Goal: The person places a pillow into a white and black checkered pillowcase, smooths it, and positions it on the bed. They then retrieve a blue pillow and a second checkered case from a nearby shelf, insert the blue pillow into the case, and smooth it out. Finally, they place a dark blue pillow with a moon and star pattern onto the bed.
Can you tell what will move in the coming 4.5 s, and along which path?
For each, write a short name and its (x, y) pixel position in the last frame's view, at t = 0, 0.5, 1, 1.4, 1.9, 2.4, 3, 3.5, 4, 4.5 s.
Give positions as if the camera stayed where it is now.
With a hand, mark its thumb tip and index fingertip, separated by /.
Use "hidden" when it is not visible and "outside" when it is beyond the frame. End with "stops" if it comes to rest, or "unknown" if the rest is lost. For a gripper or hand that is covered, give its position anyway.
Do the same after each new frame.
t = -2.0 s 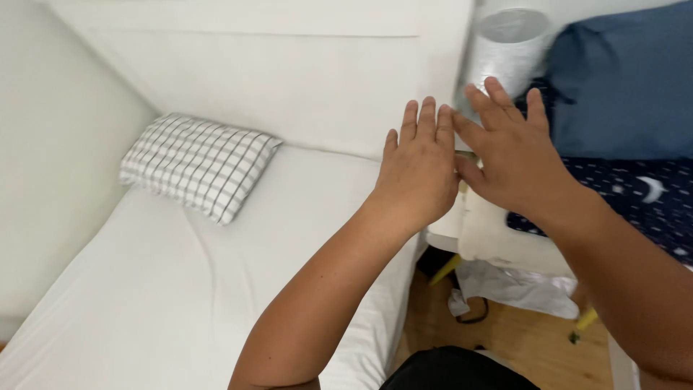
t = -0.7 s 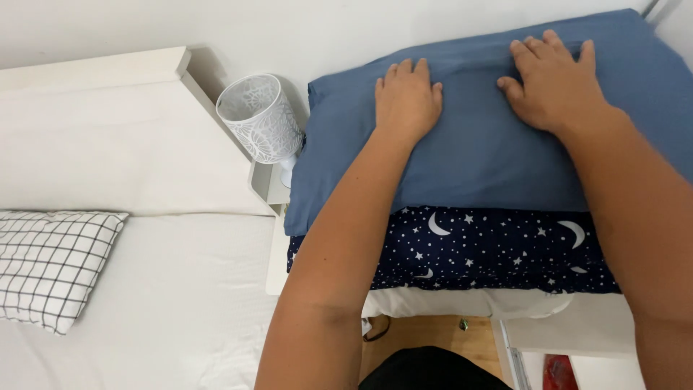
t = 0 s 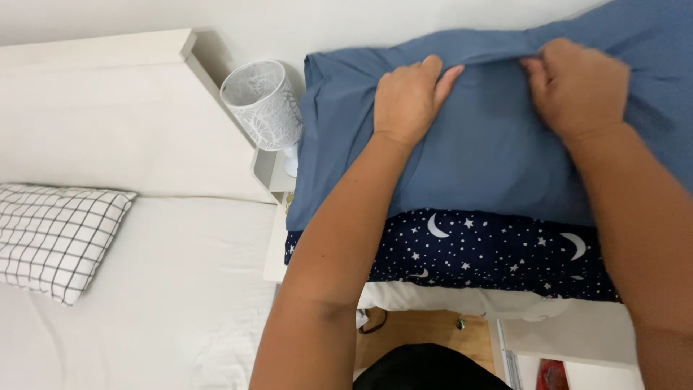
plain blue pillow: (493, 125) (416, 107) (270, 199) (160, 307) (98, 358) (110, 387) (148, 382) (146, 368) (175, 371) (175, 371)
left hand: (461, 68)/(428, 83) (367, 42)/(346, 59) (174, 189)/(155, 198) (70, 308)/(40, 360) outside outside outside outside (153, 373)/(120, 361) (231, 324)/(210, 285)

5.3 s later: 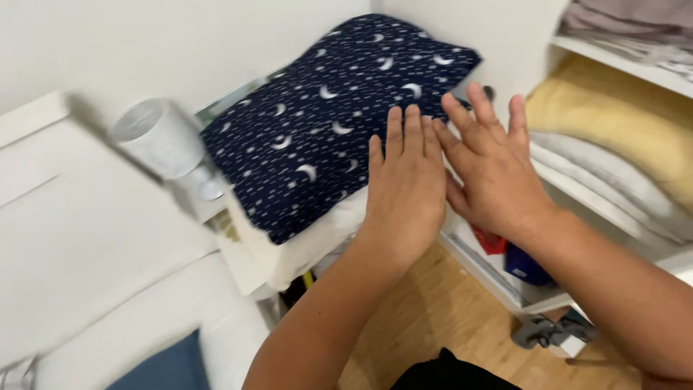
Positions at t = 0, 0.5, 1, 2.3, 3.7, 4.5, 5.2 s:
white and black checkered pillowcase: hidden outside outside outside (366, 148) (175, 387) outside
left hand: (428, 169)/(425, 119) (617, 144)/(654, 83) outside outside (294, 128)/(303, 114) outside outside
right hand: (444, 177)/(433, 126) (633, 155)/(663, 94) outside outside (349, 109)/(373, 129) (167, 303)/(151, 305) (45, 319)/(27, 324)

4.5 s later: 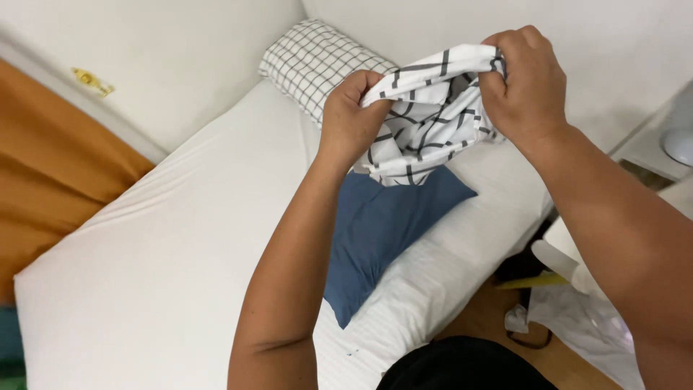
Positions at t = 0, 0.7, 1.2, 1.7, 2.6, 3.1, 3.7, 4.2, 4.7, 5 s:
plain blue pillow: (379, 222) (379, 222) (379, 222) (379, 222) (379, 222) (319, 187) (323, 142) (357, 164) (379, 235) (379, 235)
white and black checkered pillowcase: (428, 114) (401, 76) (363, 97) (358, 76) (364, 170) (367, 173) (337, 148) (328, 182) (318, 195) (309, 175)
left hand: (389, 92)/(389, 85) (352, 64)/(333, 68) (310, 83)/(277, 70) (210, 66)/(201, 66) (330, 194)/(315, 190) (341, 167)/(321, 167) (303, 163)/(299, 180) (324, 218)/(314, 238) (302, 206)/(303, 216) (295, 177)/(262, 168)
right hand: (497, 67)/(494, 54) outside (450, 22)/(443, 13) outside (410, 194)/(430, 199) (395, 206)/(398, 231) (377, 144)/(384, 148) (365, 166)/(376, 159) (347, 249)/(341, 229) (338, 165)/(335, 159)

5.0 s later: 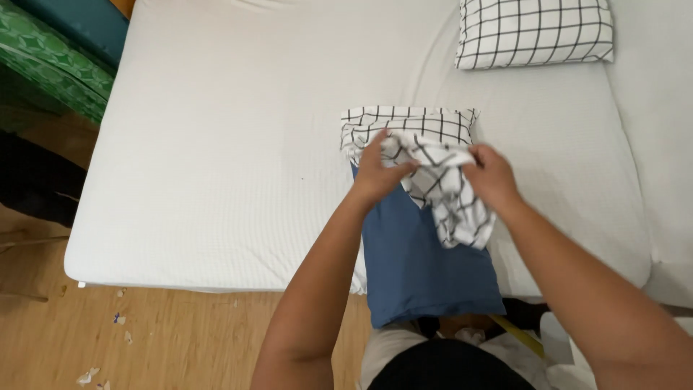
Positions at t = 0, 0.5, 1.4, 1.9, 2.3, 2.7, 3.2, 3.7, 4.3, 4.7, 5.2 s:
white and black checkered pillowcase: (428, 163) (463, 170) (501, 168) (489, 161) (524, 150) (512, 142) (477, 160) (469, 181) (475, 216) (466, 221) (464, 217)
left hand: (414, 160)/(384, 132) (434, 129)/(444, 122) (424, 127)/(423, 103) (350, 115)/(351, 109) (406, 125)/(390, 122) (365, 134)/(367, 135) (331, 128)/(344, 128) (391, 195)/(359, 165) (441, 176)/(443, 169) (441, 172)/(437, 156) (422, 174)/(424, 163)
right hand: (462, 165)/(462, 155) (477, 155)/(483, 117) (624, 129)/(619, 115) (612, 169)/(626, 146) outside outside (632, 149)/(611, 139) (586, 137)/(564, 119) (533, 156)/(522, 152) (492, 220)/(510, 173) (494, 203)/(503, 172)

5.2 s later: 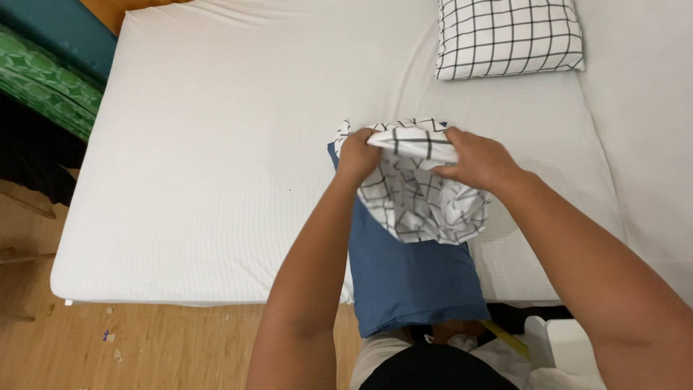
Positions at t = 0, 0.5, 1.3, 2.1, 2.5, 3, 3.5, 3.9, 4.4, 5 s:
plain blue pillow: (412, 251) (412, 251) (412, 251) (412, 251) (412, 251) (412, 251) (412, 251) (412, 251) (429, 177) (424, 171)
white and black checkered pillowcase: (417, 182) (420, 170) (431, 159) (434, 162) (427, 152) (423, 46) (421, 102) (410, 110) (412, 113) (423, 113)
left hand: (378, 147)/(379, 138) (373, 139)/(376, 131) (384, 143)/(376, 130) (382, 122)/(377, 120) (373, 131)/(371, 127) (375, 50)/(373, 39) (390, 134)/(392, 125) (437, 124)/(433, 91) (447, 107)/(436, 104) (445, 130)/(453, 124)
right hand: (439, 165)/(446, 139) (457, 145)/(461, 121) (484, 121)/(479, 99) (486, 139)/(484, 116) (476, 125)/(487, 111) (483, 32)/(495, 15) (461, 123)/(465, 113) (458, 116)/(457, 102) (444, 150)/(463, 164) (434, 154)/(439, 152)

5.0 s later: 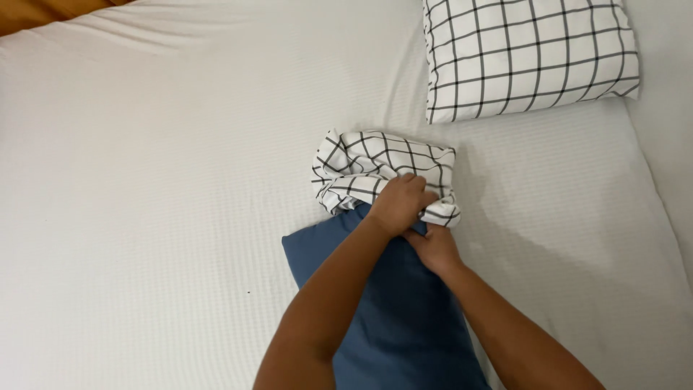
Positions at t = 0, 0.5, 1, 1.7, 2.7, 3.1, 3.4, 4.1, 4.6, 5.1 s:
plain blue pillow: (395, 303) (407, 321) (407, 321) (405, 362) (381, 363) (331, 359) (331, 359) (359, 328) (361, 338) (355, 332)
white and black checkered pillowcase: (384, 171) (393, 187) (405, 196) (439, 225) (418, 229) (372, 231) (350, 223) (350, 213) (346, 218) (341, 222)
left hand: (419, 200)/(432, 191) (400, 229)/(413, 221) (327, 223)/(325, 212) (358, 250)/(355, 247) (372, 276)/(365, 259) (356, 296)/(344, 271) (401, 262)/(396, 225) (408, 239)/(415, 215) (418, 265)/(420, 256) (321, 268)/(321, 241)
right hand: (405, 231)/(411, 220) (439, 232)/(464, 205) (452, 249)/(447, 234) (349, 285)/(365, 267) (389, 278)/(396, 255) (433, 245)/(431, 215) (428, 252)/(429, 239) (431, 237)/(444, 227) (409, 262)/(409, 251) (408, 279)/(410, 269)

